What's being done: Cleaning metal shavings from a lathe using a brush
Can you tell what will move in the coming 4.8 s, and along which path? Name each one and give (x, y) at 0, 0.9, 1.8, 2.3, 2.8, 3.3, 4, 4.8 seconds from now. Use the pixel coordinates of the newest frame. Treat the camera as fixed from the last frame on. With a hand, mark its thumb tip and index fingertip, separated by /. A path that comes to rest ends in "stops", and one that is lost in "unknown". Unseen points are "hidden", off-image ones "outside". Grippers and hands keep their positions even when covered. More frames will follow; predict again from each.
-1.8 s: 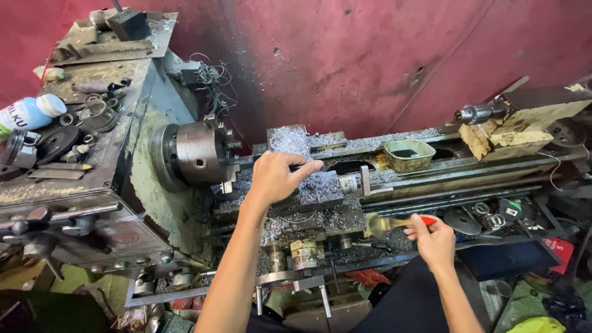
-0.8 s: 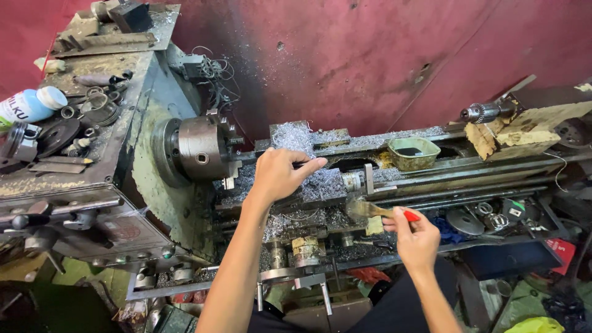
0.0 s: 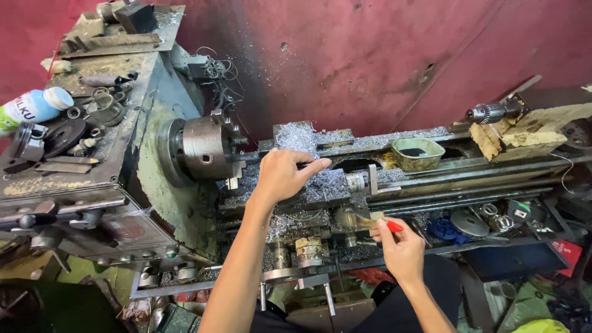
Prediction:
red-handled paintbrush: (372, 222) (364, 238) (364, 220) (385, 220) (390, 213) (359, 222) (362, 226) (380, 218)
right hand: (381, 224)/(377, 222) (371, 248)/(370, 238) (367, 232)/(367, 217) (391, 231)/(391, 220) (395, 221)/(397, 214) (365, 224)/(363, 219) (370, 228)/(367, 226) (393, 217)/(390, 217)

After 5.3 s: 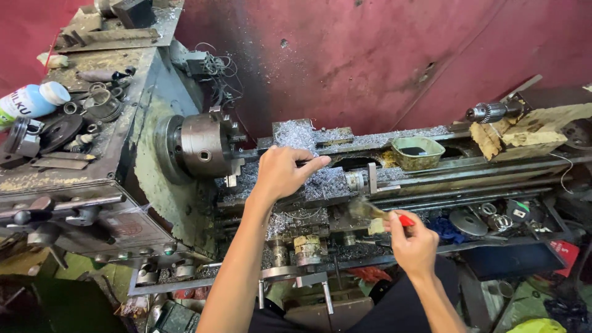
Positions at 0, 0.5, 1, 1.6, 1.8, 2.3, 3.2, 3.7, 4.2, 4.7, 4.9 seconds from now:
red-handled paintbrush: (381, 215) (372, 214) (371, 216) (371, 213) (375, 212) (365, 209) (366, 214) (367, 214) (365, 214) (349, 220) (351, 214)
right hand: (393, 217)/(393, 212) (377, 213)/(376, 214) (377, 215)/(376, 216) (379, 213)/(378, 212) (381, 211)/(380, 210) (378, 205)/(374, 209) (373, 212)/(372, 214) (374, 214)/(373, 213) (373, 214)/(372, 213) (361, 219)/(359, 216) (362, 212)/(360, 213)

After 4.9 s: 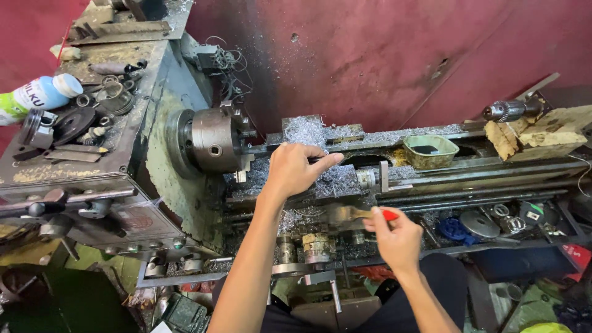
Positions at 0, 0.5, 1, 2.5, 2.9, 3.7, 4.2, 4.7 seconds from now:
red-handled paintbrush: (363, 214) (364, 213) (377, 209) (368, 228) (377, 215) (388, 211) (385, 217) (384, 218)
right hand: (374, 212)/(372, 212) (374, 211)/(371, 211) (386, 207)/(382, 208) (377, 231)/(374, 227) (389, 215)/(383, 216) (398, 215)/(398, 212) (396, 223)/(395, 214) (394, 224)/(396, 218)

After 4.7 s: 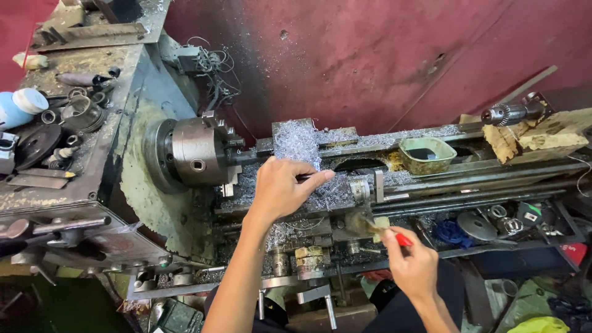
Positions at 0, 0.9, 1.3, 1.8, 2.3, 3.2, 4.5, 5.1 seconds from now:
red-handled paintbrush: (378, 230) (382, 224) (389, 225) (388, 233) (392, 217) (399, 229) (387, 236) (349, 246)
right hand: (389, 238)/(390, 230) (393, 227)/(392, 223) (401, 228)/(402, 222) (397, 237)/(395, 231) (404, 219)/(400, 215) (411, 232)/(412, 227) (398, 240)/(399, 232) (355, 263)/(355, 250)

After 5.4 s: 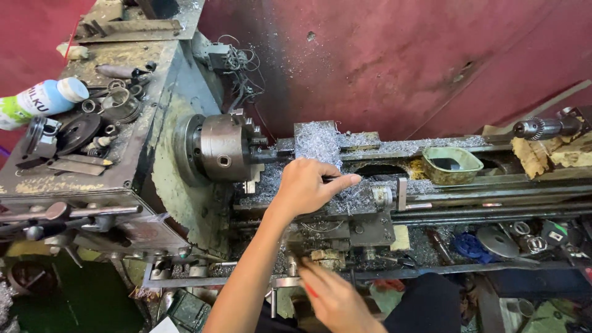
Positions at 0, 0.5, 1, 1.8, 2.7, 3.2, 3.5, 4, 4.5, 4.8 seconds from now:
red-handled paintbrush: (302, 266) (308, 257) (296, 254) (296, 266) (283, 260) (286, 257) (281, 266) (288, 258) (289, 269) (324, 271)
right hand: (305, 289)/(298, 271) (310, 276)/(306, 259) (303, 272)/(296, 256) (302, 287)/(294, 267) (281, 285)/(275, 271) (284, 272)/(285, 253) (279, 278)/(275, 263) (287, 268)/(289, 251) (292, 289)/(287, 267) (328, 292)/(324, 275)

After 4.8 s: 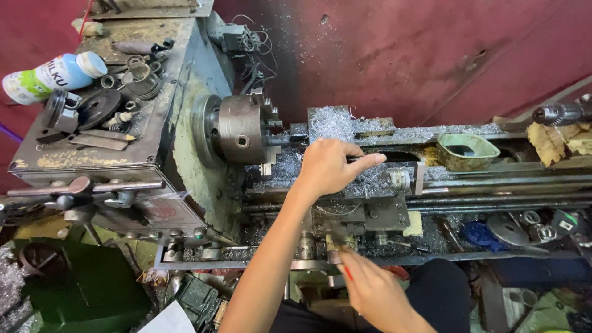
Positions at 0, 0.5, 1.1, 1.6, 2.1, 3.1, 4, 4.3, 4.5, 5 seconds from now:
red-handled paintbrush: (341, 253) (307, 246) (336, 240) (299, 247) (335, 235) (304, 238) (302, 233) (296, 238) (299, 233) (298, 231)
left hand: (382, 158)/(362, 168) (384, 159)/(361, 171) (384, 159)/(366, 169) (384, 159)/(367, 167) (385, 158)/(364, 170) (383, 159)/(360, 174) (383, 159)/(364, 169) (383, 159)/(346, 174) stops
right hand: (345, 273)/(342, 256) (314, 269)/(305, 253) (341, 270)/(330, 259) (302, 281)/(296, 267) (332, 247)/(332, 247) (303, 261)/(302, 254) (298, 249)/(302, 229) (294, 249)/(292, 241) (299, 245)/(300, 231) (298, 235)/(297, 213)

